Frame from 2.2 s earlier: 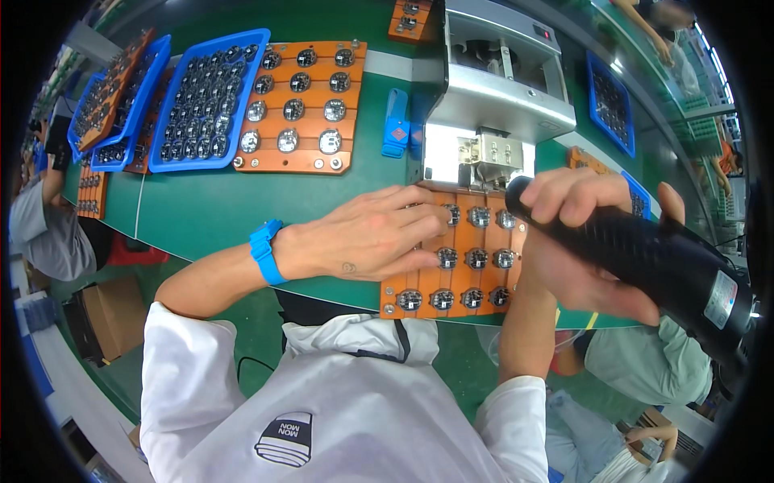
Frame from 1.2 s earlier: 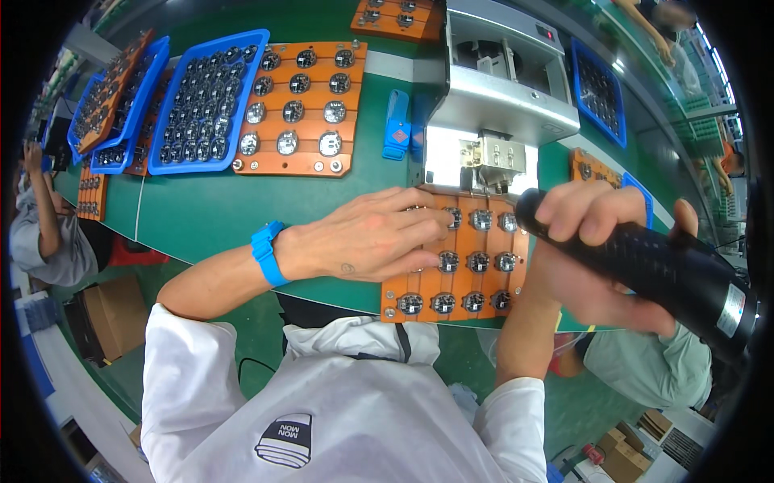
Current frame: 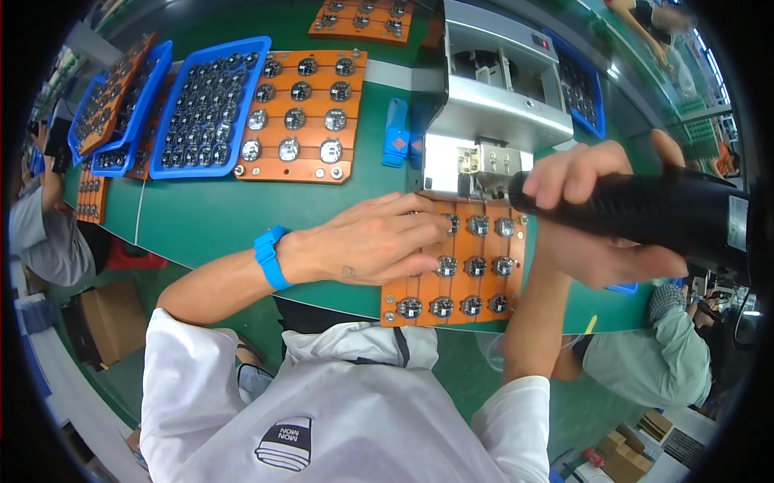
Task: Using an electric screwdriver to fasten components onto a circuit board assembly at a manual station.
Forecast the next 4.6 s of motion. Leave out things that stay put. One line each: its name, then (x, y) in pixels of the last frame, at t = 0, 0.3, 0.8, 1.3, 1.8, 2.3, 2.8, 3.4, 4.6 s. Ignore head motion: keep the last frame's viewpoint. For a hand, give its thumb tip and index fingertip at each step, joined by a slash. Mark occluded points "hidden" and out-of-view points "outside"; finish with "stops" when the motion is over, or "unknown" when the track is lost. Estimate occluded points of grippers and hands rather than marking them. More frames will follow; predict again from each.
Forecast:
black electric screwdriver: (647, 211) (645, 209) (597, 227) (584, 226) (583, 216) (643, 198) (644, 209) (616, 209) (645, 184)
left hand: (430, 270)/(439, 238) (430, 269)/(442, 233) (426, 264)/(440, 222) (427, 263)/(439, 220) (427, 264)/(438, 224) (430, 275)/(448, 240) (456, 284)/(467, 249) (467, 285)/(464, 247) (466, 280)/(464, 243)
right hand: (682, 296)/(664, 119) (672, 288)/(624, 94) (628, 290)/(581, 151) (605, 286)/(546, 153) (605, 270)/(545, 122) (686, 284)/(657, 103) (662, 270)/(596, 115) (635, 256)/(585, 145) (665, 256)/(584, 82)

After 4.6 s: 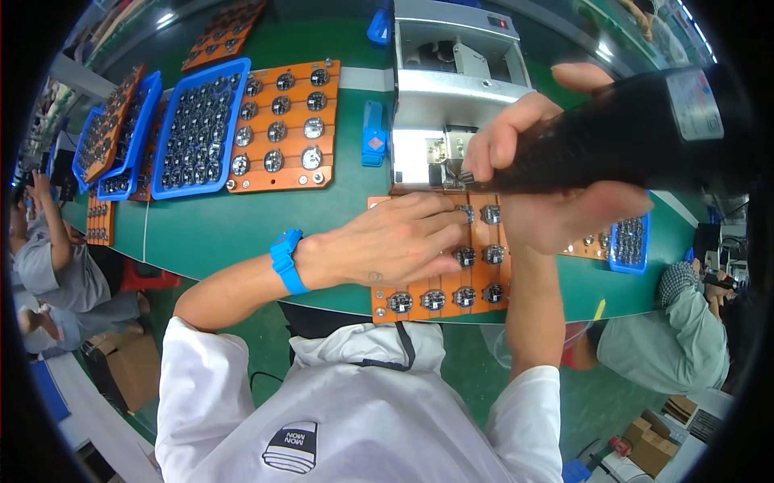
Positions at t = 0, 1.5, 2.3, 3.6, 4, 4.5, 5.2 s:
black electric screwdriver: (611, 139) (593, 192) (618, 223) (590, 209) (581, 222) (613, 221) (635, 164)
left hand: (454, 272)/(450, 235) (433, 233)/(451, 211) (453, 245)/(468, 224) (446, 242)/(462, 202) (439, 236)/(461, 201) (453, 244)/(466, 221) (419, 52)/(417, 47)
right hand: (642, 213)/(535, 49) (625, 251)/(552, 136) (667, 265)/(642, 156) (623, 276)/(557, 161) (593, 271)/(551, 148) (657, 271)/(627, 146) (693, 262)/(665, 75)

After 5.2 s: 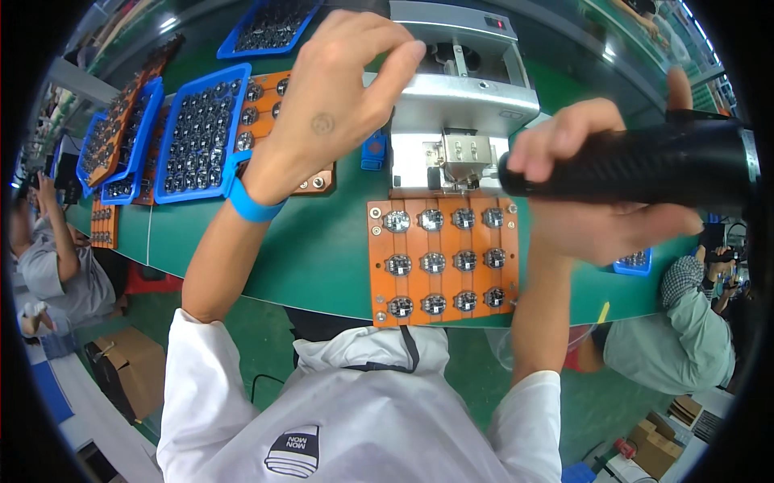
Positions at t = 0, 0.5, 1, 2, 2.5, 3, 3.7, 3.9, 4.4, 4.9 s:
black electric screwdriver: (635, 163) (627, 151) (633, 168) (595, 205) (580, 234) (618, 169) (628, 190) (621, 186) (616, 176) (662, 112)
left hand: (416, 55)/(414, 49) (368, 138)/(392, 112) (401, 199)/(417, 187) (439, 292)/(448, 239) (439, 290)/(444, 241) (436, 285)/(443, 241) (454, 290)/(473, 241) (470, 288)/(485, 238) (480, 289)/(482, 239) (482, 285)/(483, 238)
right hand: (695, 262)/(663, 71) (660, 244)/(582, 51) (665, 258)/(600, 62) (632, 258)/(564, 136) (598, 287)/(545, 136) (676, 266)/(623, 58) (658, 245)/(605, 121) (647, 228)/(597, 126) (643, 215)/(590, 121) (718, 151)/(675, 66)

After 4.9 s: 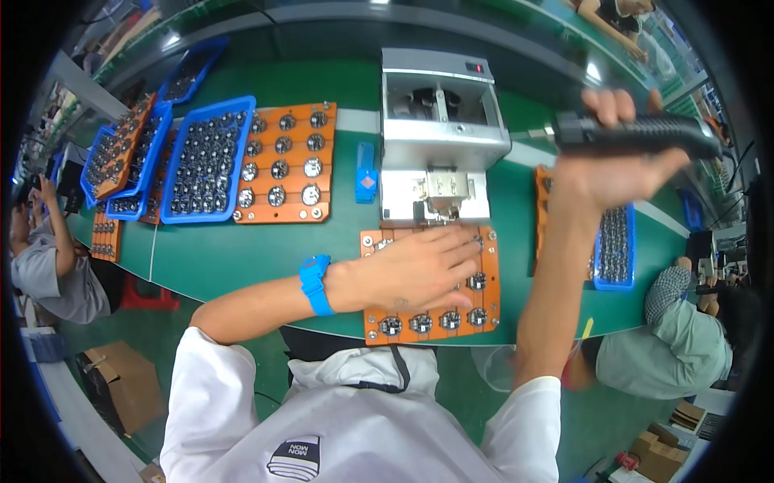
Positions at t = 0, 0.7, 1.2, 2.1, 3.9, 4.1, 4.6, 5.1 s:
black electric screwdriver: (629, 135) (598, 144) (606, 129) (567, 154) (485, 267) (536, 229) (558, 173) (504, 262)
left hand: (465, 305)/(466, 263) (432, 230)/(433, 199) (384, 227)/(381, 225) (390, 350)/(386, 298) (407, 339)/(394, 289) (407, 346)/(394, 289) (406, 349)/(393, 289) (403, 350)/(383, 278)
right hand: (685, 163)/(641, 90) (674, 161)/(611, 52) (686, 147)/(627, 51) (674, 243)/(561, 95) (487, 308)/(438, 179) (623, 303)/(556, 116) (639, 252)/(550, 83) (573, 315)/(473, 173)

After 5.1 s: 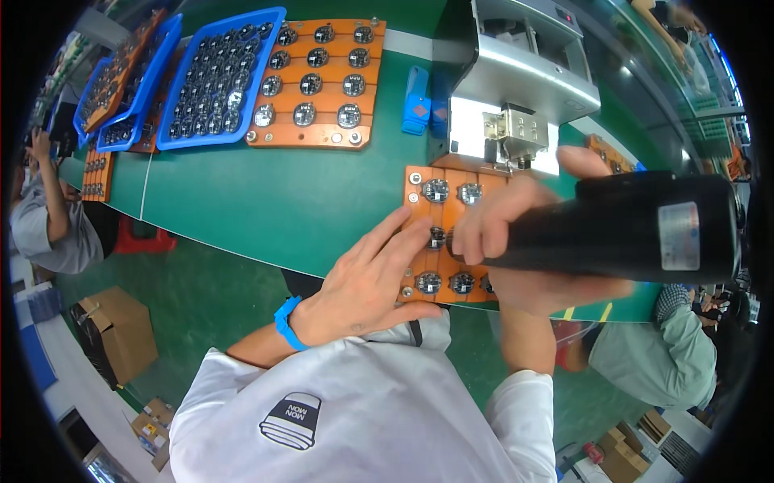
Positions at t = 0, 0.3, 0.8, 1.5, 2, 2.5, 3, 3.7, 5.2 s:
black electric screwdriver: (599, 232) (583, 231) (569, 264) (664, 166) (653, 190) (618, 214) (627, 213) (657, 171) (668, 173)
right hand: (652, 304)/(577, 121) (599, 286)/(513, 124) (589, 334)/(500, 148) (707, 254)/(685, 83) (696, 263)/(632, 88) (648, 267)/(581, 137) (664, 274)/(603, 123) (694, 270)/(651, 83) (711, 277)/(676, 88)

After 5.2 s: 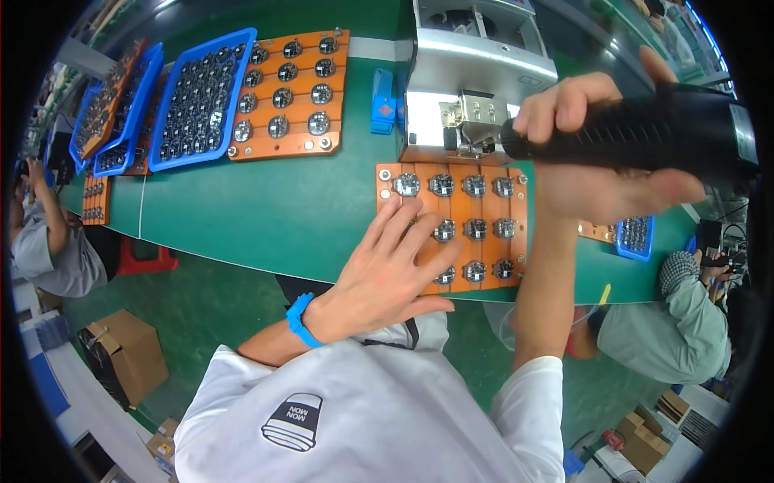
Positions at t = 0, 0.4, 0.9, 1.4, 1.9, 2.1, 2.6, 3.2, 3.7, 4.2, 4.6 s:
black electric screwdriver: (635, 133) (640, 132) (628, 126) (624, 203) (611, 205) (612, 204) (624, 114) (641, 152) (641, 133) (619, 97) (635, 184)
right hand: (702, 237)/(632, 43) (691, 242)/(633, 39) (676, 202)/(551, 33) (662, 256)/(586, 138) (636, 253)/(571, 140) (651, 249)/(577, 123) (655, 179)/(516, 101) (699, 230)/(606, 42) (676, 193)/(552, 52) (557, 75)/(510, 91) (687, 252)/(604, 74)

